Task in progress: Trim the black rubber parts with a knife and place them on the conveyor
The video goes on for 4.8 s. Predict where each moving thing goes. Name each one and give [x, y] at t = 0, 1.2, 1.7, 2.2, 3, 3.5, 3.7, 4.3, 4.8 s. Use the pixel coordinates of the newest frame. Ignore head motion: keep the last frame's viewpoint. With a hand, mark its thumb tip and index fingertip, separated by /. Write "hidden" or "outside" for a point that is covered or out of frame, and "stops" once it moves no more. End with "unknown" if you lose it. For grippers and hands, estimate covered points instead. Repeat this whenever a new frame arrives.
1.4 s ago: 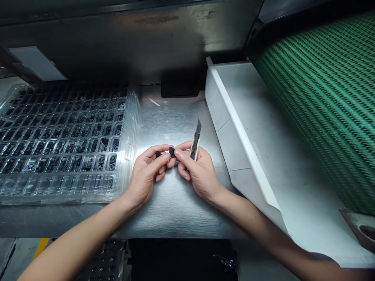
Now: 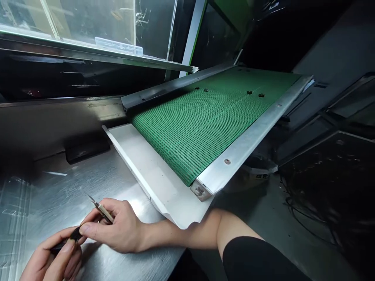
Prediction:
utility knife with cream handle: [103, 211] [101, 206] [102, 204] [103, 202] [85, 223] [84, 226] [85, 224] [83, 228] [86, 216]
small black rubber part: [76, 234] [74, 230] [74, 229] [76, 230] [52, 233] [50, 232] [51, 232] [52, 234] [51, 236]
right hand: [68, 236]/[83, 225] [65, 245]/[83, 229] [69, 237]/[83, 228] [68, 242]/[85, 229] [78, 229]/[91, 234] [78, 231]/[94, 234] [78, 230]/[93, 233] [77, 230]/[96, 232] [84, 220]/[98, 227]

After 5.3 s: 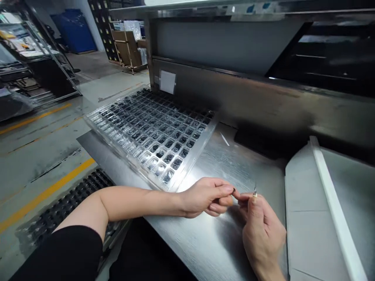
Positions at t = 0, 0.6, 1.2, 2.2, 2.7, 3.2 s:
utility knife with cream handle: [255, 194] [244, 188] [235, 185] [231, 184] [233, 185] [229, 183]
left hand: [243, 187]/[237, 196] [204, 192]/[208, 202] [127, 126]/[133, 126] [132, 130]/[133, 130] [134, 131]/[134, 135] [129, 123]/[132, 127]
right hand: [251, 197]/[236, 200] [239, 192]/[231, 196] [230, 189]/[229, 197] [229, 189]/[226, 192] stops

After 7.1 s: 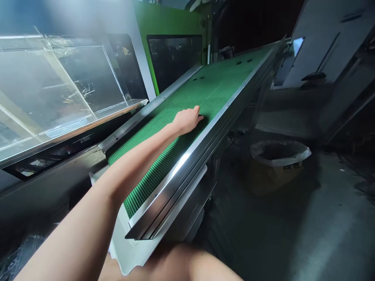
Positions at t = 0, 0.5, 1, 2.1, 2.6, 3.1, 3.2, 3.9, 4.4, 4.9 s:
utility knife with cream handle: hidden hidden hidden hidden hidden hidden hidden outside outside [68, 267]
pair of black rubber parts: [201, 116] [197, 120] outside hidden hidden hidden hidden hidden hidden hidden
left hand: [202, 116]/[197, 115] [197, 120]/[195, 122] outside unknown

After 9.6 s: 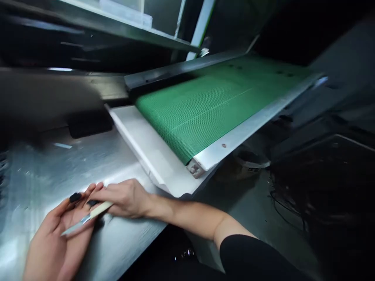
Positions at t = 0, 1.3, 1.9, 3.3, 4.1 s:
utility knife with cream handle: [93, 214] [116, 176] [117, 173] [104, 192] [105, 190]
small black rubber part: [93, 203] [100, 195] [103, 197] [80, 196] [80, 195]
right hand: [97, 208]/[90, 198] [102, 186]/[111, 194] [96, 188]/[109, 190] [102, 193]/[113, 195] [102, 192]/[114, 193]

